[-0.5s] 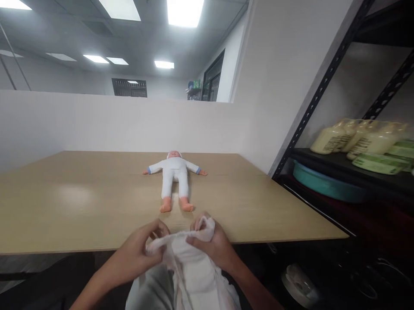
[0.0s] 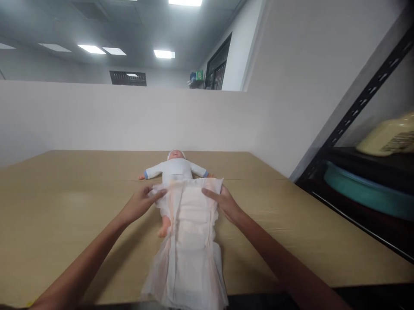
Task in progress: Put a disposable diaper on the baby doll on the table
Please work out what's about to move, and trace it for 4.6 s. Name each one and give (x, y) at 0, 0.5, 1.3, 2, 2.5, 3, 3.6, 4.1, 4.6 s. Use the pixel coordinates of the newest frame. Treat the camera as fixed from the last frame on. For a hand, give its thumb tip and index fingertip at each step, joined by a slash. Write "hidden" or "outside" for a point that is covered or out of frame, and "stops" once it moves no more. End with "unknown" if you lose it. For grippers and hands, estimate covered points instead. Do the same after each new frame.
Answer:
white disposable diaper: (190, 241) (186, 223) (184, 228) (188, 266) (184, 288) (187, 305) (195, 293) (197, 285) (191, 266)
left hand: (166, 190)/(165, 194) (161, 185)/(162, 188) (157, 183)/(157, 180) (163, 202)/(190, 200) (169, 217)/(188, 216) (171, 222)/(191, 220) (183, 223)/(191, 224) (181, 212)/(195, 213) (185, 191)/(193, 190)
right hand: (202, 188)/(203, 182) (207, 182)/(210, 183) (169, 219)/(169, 201) (170, 279)/(166, 235) (166, 292)/(163, 251) (171, 294)/(166, 258) (177, 302)/(173, 257) (175, 296)/(173, 250) (167, 265)/(170, 221)

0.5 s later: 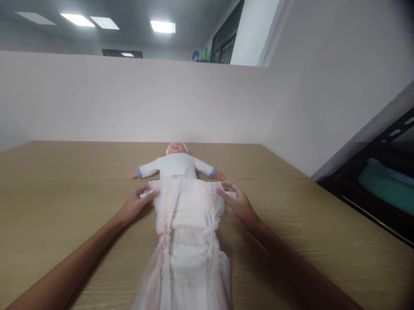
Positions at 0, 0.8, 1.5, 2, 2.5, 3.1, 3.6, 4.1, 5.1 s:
white disposable diaper: (189, 243) (188, 257) outside outside outside outside outside outside (183, 233)
left hand: (157, 191)/(158, 192) (151, 188)/(152, 182) (159, 216)/(195, 214) (166, 234)/(192, 233) (170, 242)/(196, 239) (185, 244)/(196, 245) (183, 233)/(202, 235) (189, 211)/(200, 207) (190, 191)/(199, 170)
right hand: (217, 188)/(219, 186) (166, 244)/(167, 214) outside/(162, 269) outside/(158, 295) outside/(161, 305) outside/(172, 304) outside/(172, 293) (164, 309)/(168, 244) (158, 224)/(164, 194)

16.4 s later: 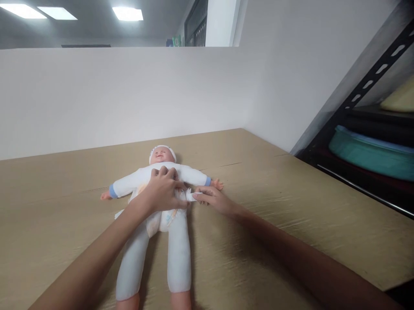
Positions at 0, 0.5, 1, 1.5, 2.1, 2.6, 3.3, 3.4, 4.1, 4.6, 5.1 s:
left hand: (188, 203)/(185, 191) (185, 201)/(179, 171) (169, 191)/(170, 165) (164, 181)/(171, 170) (139, 183)/(140, 180) (132, 205)/(127, 202) (125, 200)/(124, 194) (124, 199)/(124, 192) (135, 190)/(137, 187) (149, 188)/(145, 186) (149, 183)/(149, 184)
right hand: (191, 194)/(201, 202) (174, 178)/(183, 187) (164, 183)/(171, 189) (179, 180)/(178, 184) (173, 200)/(159, 189) (145, 212)/(132, 204) (132, 218)/(128, 214) (131, 217)/(121, 207) (132, 219)/(119, 170) (137, 217)/(121, 166) (147, 186)/(134, 160)

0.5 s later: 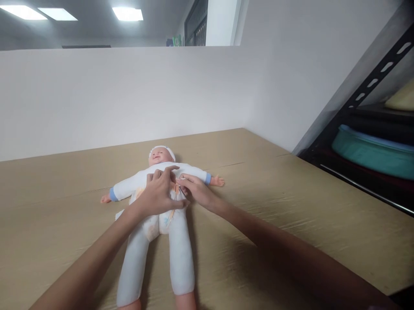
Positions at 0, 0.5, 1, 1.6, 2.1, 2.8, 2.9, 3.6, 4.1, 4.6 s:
left hand: (186, 202)/(180, 171) (170, 192)/(171, 165) (166, 182)/(173, 171) (140, 184)/(141, 181) (133, 206)/(128, 203) (126, 201)/(125, 195) (125, 200)/(125, 193) (136, 191)/(138, 188) (150, 189)/(146, 187) (150, 184)/(150, 185)
right hand: (175, 178)/(185, 188) (165, 184)/(173, 190) (180, 181)/(180, 184) (174, 201)/(161, 190) (146, 213)/(133, 205) (133, 219)/(130, 215) (133, 218)/(122, 208) (134, 221)/(120, 171) (138, 218)/(122, 167) (148, 188)/(135, 161)

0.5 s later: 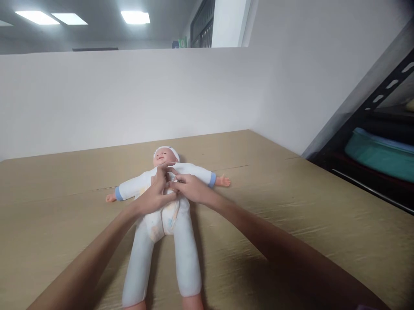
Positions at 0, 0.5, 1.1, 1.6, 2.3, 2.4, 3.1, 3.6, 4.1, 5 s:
left hand: (176, 192)/(177, 166) (172, 183)/(179, 171) (147, 183)/(147, 180) (138, 206)/(134, 202) (132, 200)/(131, 194) (131, 199)/(131, 192) (143, 191)/(144, 187) (157, 189)/(152, 187) (156, 184)/(156, 184) (152, 187)/(156, 189)
right hand: (171, 184)/(179, 190) (186, 181)/(186, 185) (181, 202)/(167, 190) (153, 213)/(140, 205) (139, 218)/(136, 215) (139, 217)/(128, 207) (140, 220)/(128, 170) (144, 218)/(130, 167) (155, 187)/(142, 160) (188, 210)/(175, 192)

